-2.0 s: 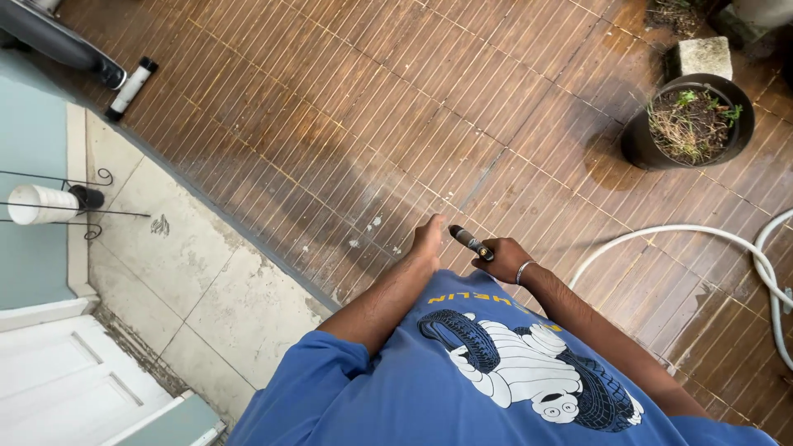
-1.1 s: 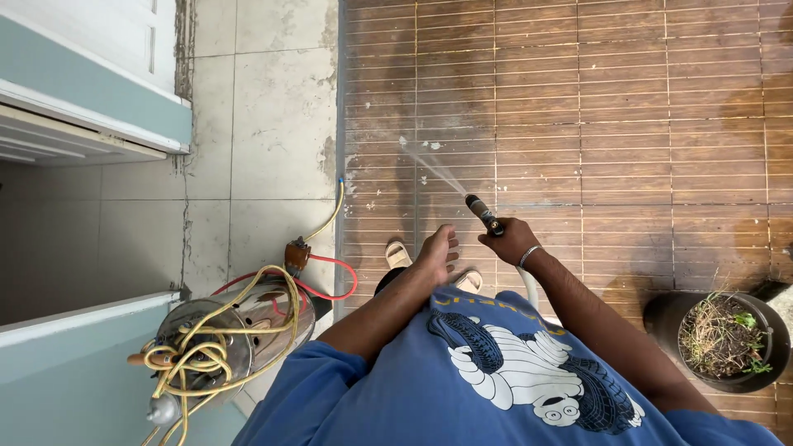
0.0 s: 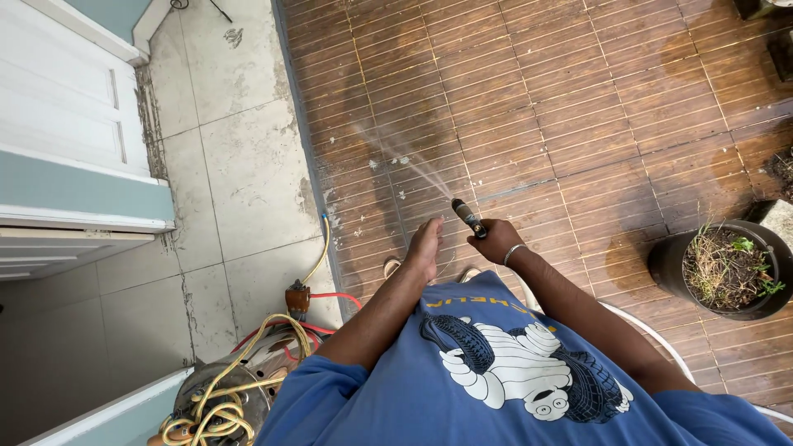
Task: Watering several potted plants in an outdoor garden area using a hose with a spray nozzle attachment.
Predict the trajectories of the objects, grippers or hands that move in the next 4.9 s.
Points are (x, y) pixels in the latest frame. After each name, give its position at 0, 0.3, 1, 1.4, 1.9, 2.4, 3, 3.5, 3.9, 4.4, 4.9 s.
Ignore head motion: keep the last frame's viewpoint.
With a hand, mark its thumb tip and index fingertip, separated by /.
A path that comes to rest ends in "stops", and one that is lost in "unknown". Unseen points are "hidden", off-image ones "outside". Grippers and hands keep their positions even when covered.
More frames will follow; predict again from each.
garden hose with spray nozzle: (468, 217) (523, 185) (612, 283) (588, 328) (555, 292) outside outside outside outside outside (713, 231)
left hand: (441, 218)/(442, 221) (438, 211)/(437, 212) (506, 212)/(504, 211) (545, 230)/(543, 231) (571, 250)/(564, 252) (650, 313)/(639, 312) (738, 387)/(719, 380) (778, 397)/(757, 387) outside (741, 352)/(726, 349) (616, 301)/(603, 291)
right hand: (469, 240)/(478, 234) (512, 207)/(522, 206) (591, 294)/(598, 301) (565, 330)/(569, 338) (541, 301)/(544, 308) outside outside outside outside outside (718, 257)/(724, 247)

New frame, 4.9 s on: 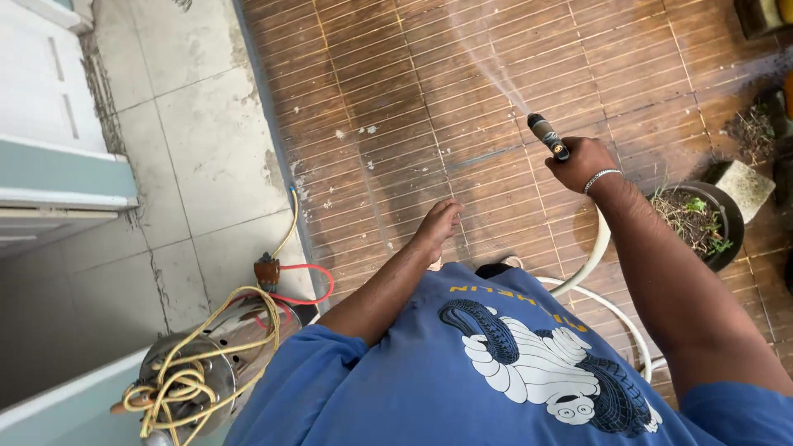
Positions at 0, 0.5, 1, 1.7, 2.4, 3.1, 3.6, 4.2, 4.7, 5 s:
garden hose with spray nozzle: (548, 136) (475, 111) (462, 120) (457, 159) (449, 204) (468, 274) (481, 168) (489, 242) (469, 243) (463, 262)
left hand: (462, 208)/(461, 203) (443, 194)/(440, 191) (453, 243)/(446, 240) (467, 296)/(460, 288) (466, 309)/(460, 302) (467, 304)/(461, 298) (468, 303)/(461, 296) (465, 306)/(458, 300) (462, 298)/(458, 292) (461, 296)/(459, 290)
right hand: (548, 162)/(558, 153) (487, 134)/(490, 124) (476, 142)/(482, 133) (473, 172)/(476, 160) (468, 210)/(468, 202) (489, 272)/(485, 265) (501, 183)/(503, 176) (510, 241)/(509, 234) (491, 245)/(489, 238) (482, 263)/(479, 254)

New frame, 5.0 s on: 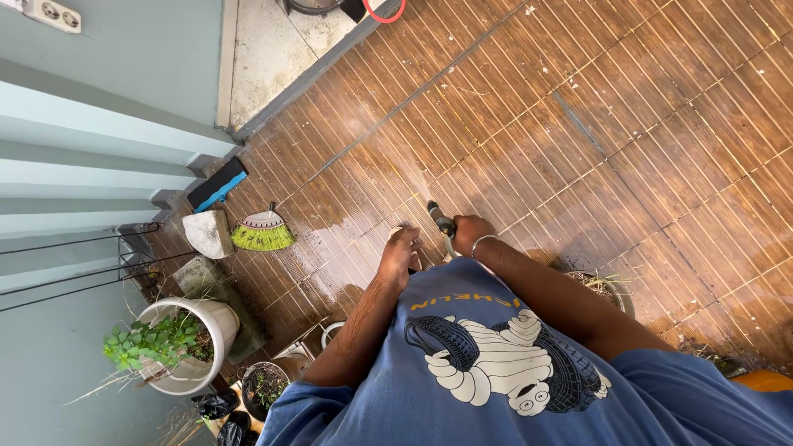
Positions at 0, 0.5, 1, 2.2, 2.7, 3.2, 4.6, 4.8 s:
garden hose with spray nozzle: (441, 219) (631, 194) (592, 201) (513, 334) (561, 395) (550, 441) (467, 410) (445, 432)
left hand: (415, 230)/(417, 228) (443, 211)/(443, 207) (494, 185)/(493, 183) (640, 237)/(632, 235) (631, 250)/(625, 249) (625, 241)/(619, 240) (587, 287)/(583, 290) (612, 310)/(605, 311)
right hand: (451, 235)/(455, 229) (608, 208)/(619, 210) (578, 219)/(585, 220) (501, 328)/(495, 331) (550, 381)/(539, 383) (541, 415)/(534, 422) (457, 384)/(454, 387) (443, 402)/(436, 408)

